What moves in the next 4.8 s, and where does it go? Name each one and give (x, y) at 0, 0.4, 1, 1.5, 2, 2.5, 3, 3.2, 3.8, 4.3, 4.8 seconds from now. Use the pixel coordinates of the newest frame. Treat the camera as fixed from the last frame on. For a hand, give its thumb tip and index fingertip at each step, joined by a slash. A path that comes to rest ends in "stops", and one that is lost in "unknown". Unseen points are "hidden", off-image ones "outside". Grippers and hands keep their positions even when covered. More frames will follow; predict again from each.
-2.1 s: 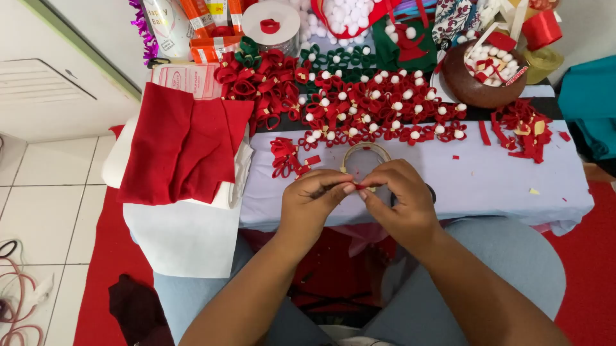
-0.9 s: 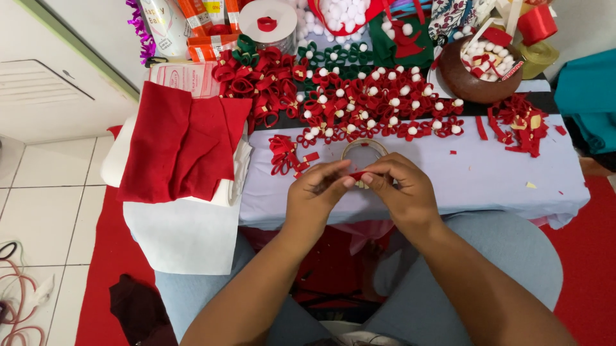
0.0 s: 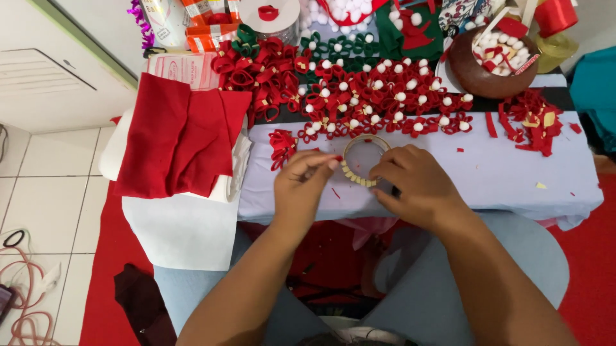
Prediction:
red felt loop: (338, 159) (333, 156) (342, 171) (349, 179) (353, 178) (354, 175) (358, 174) stops
small piece of yellow tape: hidden hidden (373, 174) (372, 180) (361, 178) (359, 177) (359, 176) (361, 176) hidden hidden hidden
left hand: (337, 166)/(335, 156) (336, 162)/(333, 152) (340, 173)/(341, 168) (346, 181)/(347, 177) (350, 182)/(351, 176) (352, 181)/(352, 177) (353, 183)/(354, 179) (355, 182)/(356, 178) (353, 177)/(354, 173) (361, 179)/(358, 172) (359, 177)/(357, 171)
right hand: (374, 188)/(376, 176) (375, 182)/(379, 178) (378, 174)/(372, 171) (378, 182)/(375, 172) (368, 175)/(377, 151) (365, 174)/(373, 151) (365, 175)/(375, 151) (366, 173)/(375, 152) (370, 170)/(378, 149) stops

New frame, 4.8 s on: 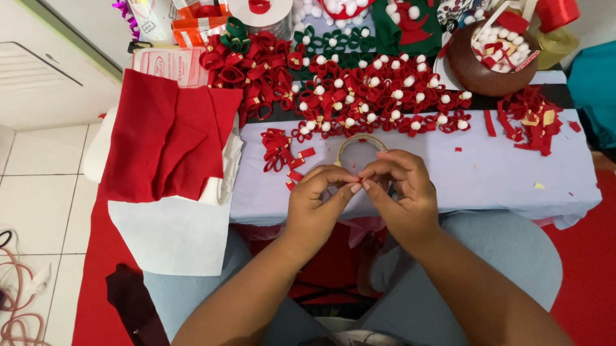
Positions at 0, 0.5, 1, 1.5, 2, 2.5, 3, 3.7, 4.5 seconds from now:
red felt loop: (360, 180) (357, 183) (349, 181) (353, 185) (358, 187) (355, 188) (354, 192) (352, 200) (359, 195)
left hand: (358, 186)/(355, 180) (355, 183)/(354, 177) (343, 179)/(347, 177) (350, 187)/(350, 183) (352, 188)/(353, 185) (350, 190)/(353, 187) (352, 190)/(352, 188) (354, 203)/(353, 192) (352, 204)/(352, 195)
right hand: (364, 178)/(381, 152) (361, 180)/(380, 160) (357, 183)/(357, 182) (359, 183)/(357, 181) (363, 178)/(360, 183) (357, 188)/(353, 190) (358, 187)/(358, 190) (356, 204)/(361, 200) (365, 208)/(362, 189)

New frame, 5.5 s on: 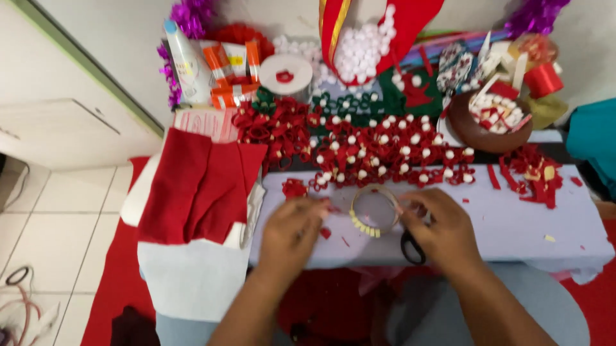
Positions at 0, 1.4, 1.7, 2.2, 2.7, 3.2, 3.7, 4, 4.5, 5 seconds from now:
roll of double-sided tape: (374, 210) (374, 210) (374, 210) (419, 207) (442, 201) stops
black-handled scissors: (416, 242) (416, 242) (455, 228) (460, 232) (484, 223) (479, 215) stops
red felt loop: hidden hidden hidden hidden (300, 176) (304, 179) (330, 197) (361, 211) (364, 218) (363, 201)
red felt loop: hidden hidden hidden hidden hidden hidden (321, 193) (351, 208) (357, 213) (337, 204)
left hand: (322, 215)/(328, 210) (347, 231)/(338, 197) (329, 219)/(329, 200) (335, 222)/(338, 202) (302, 183)/(296, 164) (301, 180)/(304, 174) (320, 197)/(323, 189) (350, 210)/(354, 201) (360, 215)/(360, 205) (330, 200)/(334, 191)
right hand: (399, 211)/(402, 199) (417, 207)/(415, 194) (426, 187)/(425, 177) (434, 197)/(431, 185) (464, 196)/(463, 188) (398, 206)/(396, 201) (364, 225)/(358, 218) (369, 223)/(367, 205) (361, 222)/(364, 214) (364, 199)/(369, 199)

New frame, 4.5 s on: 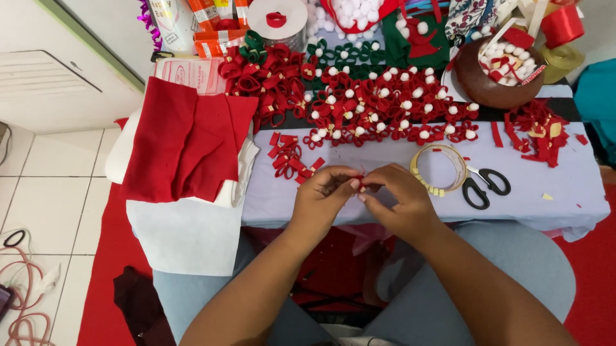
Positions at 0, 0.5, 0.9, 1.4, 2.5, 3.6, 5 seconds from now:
red felt loop: (362, 185) (362, 168) (353, 175) (357, 177) (359, 180) (362, 173) (361, 171)
red felt loop: (355, 180) (334, 171) (335, 175) (350, 176) (347, 181) (347, 176) (350, 174)
left hand: (358, 182)/(359, 172) (327, 166)/(331, 157) (330, 168)/(335, 160) (351, 175)/(348, 167) (343, 177)/(354, 170) (335, 179)/(344, 169) (343, 178)/(343, 165)
right hand: (359, 189)/(362, 180) (362, 165)/(368, 165) (355, 171)/(357, 172) (362, 184)/(368, 173) (358, 185)/(364, 182) (376, 174)/(372, 160) (368, 177)/(368, 162)

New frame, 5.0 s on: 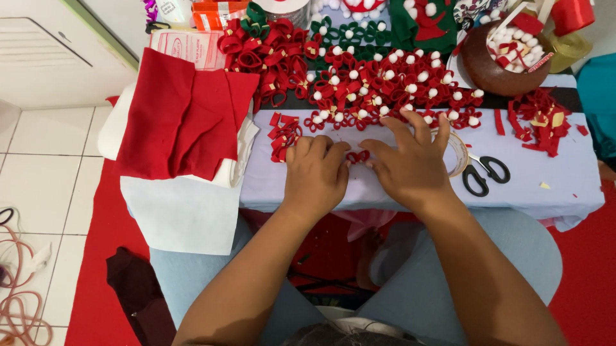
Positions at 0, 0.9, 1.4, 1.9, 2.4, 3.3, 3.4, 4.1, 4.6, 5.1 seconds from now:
red felt loop: hidden hidden (302, 147) (342, 153) (361, 162) (366, 172) (366, 171) stops
left hand: (345, 162)/(346, 148) (314, 145)/(323, 144) (295, 151)/(306, 141) (334, 162)/(344, 139) (354, 165)/(356, 145) (361, 169)/(368, 162) (360, 168)/(366, 160) (334, 152)/(343, 145) (342, 159)/(352, 153) (342, 159)/(351, 153)
right hand: (370, 161)/(370, 146) (380, 148)/(381, 144) (367, 159)/(366, 158) (367, 163)/(366, 155) (365, 167)/(372, 154) (361, 177)/(370, 176) (361, 176)/(370, 174) (373, 169)/(378, 171) (372, 168)/(377, 169) (377, 164)/(377, 167)

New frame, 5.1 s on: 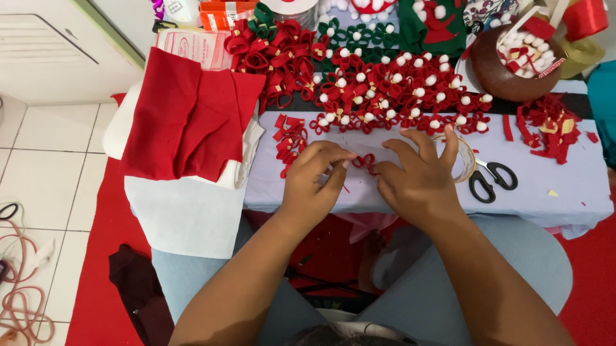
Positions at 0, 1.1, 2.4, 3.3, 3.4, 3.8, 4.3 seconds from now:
left hand: (345, 161)/(355, 155) (303, 142)/(316, 134) (354, 181)/(352, 175) (361, 172)/(362, 169) (359, 171)/(361, 169) (360, 172)/(361, 172) (354, 176)/(360, 171)
right hand: (381, 166)/(380, 169) (381, 169)/(381, 164) (364, 172)/(362, 174) (366, 178)/(373, 178) stops

